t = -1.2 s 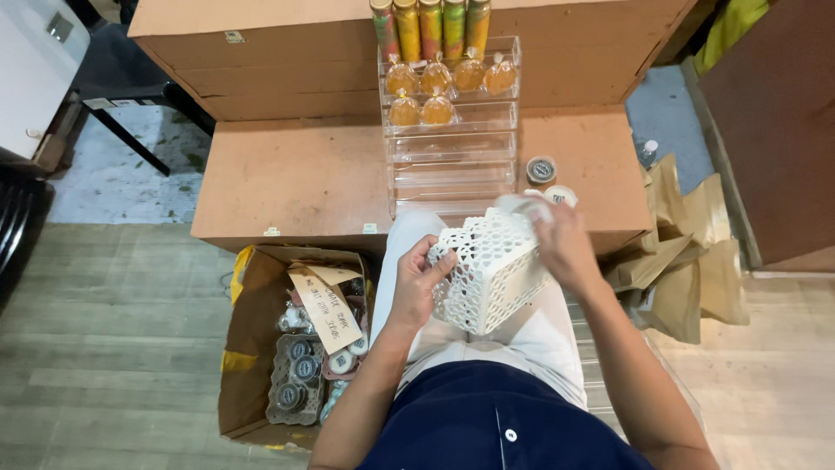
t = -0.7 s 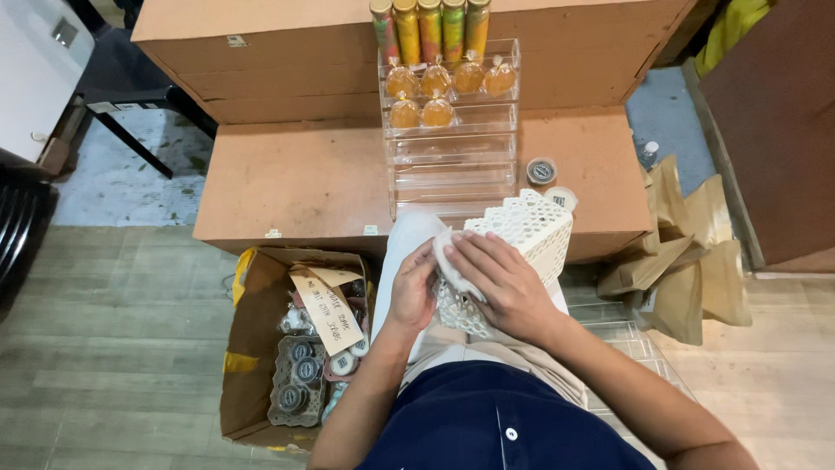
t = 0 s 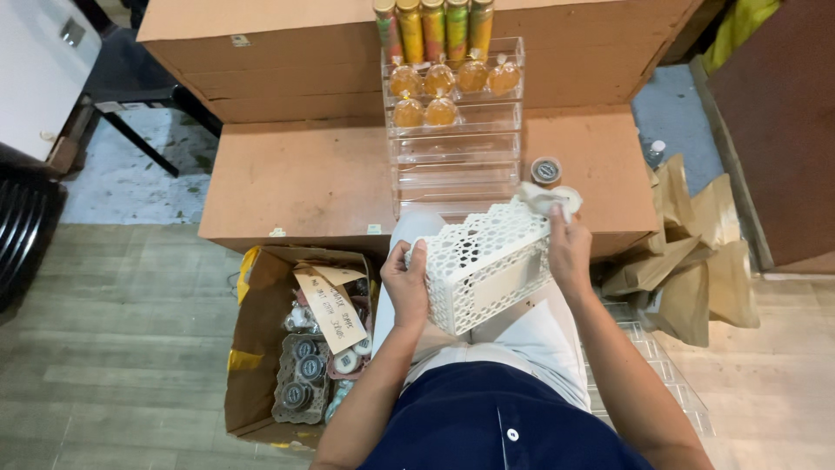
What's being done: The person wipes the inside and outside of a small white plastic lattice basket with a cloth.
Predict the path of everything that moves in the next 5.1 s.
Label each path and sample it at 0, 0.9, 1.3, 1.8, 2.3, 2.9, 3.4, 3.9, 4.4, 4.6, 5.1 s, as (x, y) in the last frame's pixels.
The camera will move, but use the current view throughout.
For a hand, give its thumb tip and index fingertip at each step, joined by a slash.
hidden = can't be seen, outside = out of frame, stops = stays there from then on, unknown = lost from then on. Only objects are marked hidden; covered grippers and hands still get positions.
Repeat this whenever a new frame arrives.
white plastic lattice basket: (485, 265) (494, 261) (494, 254) (490, 252) (478, 251) (480, 236) (467, 237) (461, 234) (466, 231) (462, 225) (511, 241)
white cloth: (548, 200) (559, 198) (429, 263) (426, 257) (453, 279) (428, 208) (467, 262) (476, 244) (485, 215) (538, 178) (576, 198)
left hand: (422, 248)/(422, 270) (424, 243)/(423, 271) (417, 242)/(420, 273) (413, 245)/(416, 268) (402, 240)/(409, 264) (397, 249)/(407, 241) (399, 259)/(405, 250) (393, 258)/(400, 248) (398, 259)/(406, 249) (392, 252)/(396, 240) (494, 294)/(511, 286)
right hand: (555, 211)/(549, 239) (562, 208)/(563, 220) (428, 301)/(415, 272) (433, 288)/(419, 261) (468, 319)/(457, 285) (444, 262)/(419, 223) (478, 320)/(462, 282) (470, 297)/(470, 258) (479, 270)/(479, 229) (537, 221)/(535, 190) (582, 184)/(571, 181)

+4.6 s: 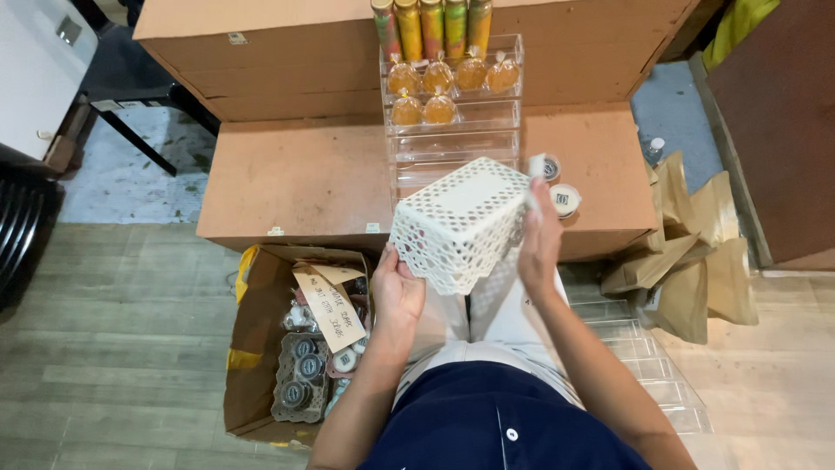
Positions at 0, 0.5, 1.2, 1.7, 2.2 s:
white plastic lattice basket: (461, 223) (510, 240) (525, 250) (525, 246) (492, 222)
white cloth: (536, 176) (575, 196) (537, 254) (490, 268) (425, 287)
left hand: (390, 251)/(394, 239) (492, 294)/(509, 285) (491, 287)/(465, 239) (468, 257)/(473, 237) (414, 252)/(418, 223)
right hand: (536, 220)/(534, 188) (581, 182)/(570, 179) (535, 263)/(534, 256) (525, 225)/(523, 218) (418, 293)/(408, 271)

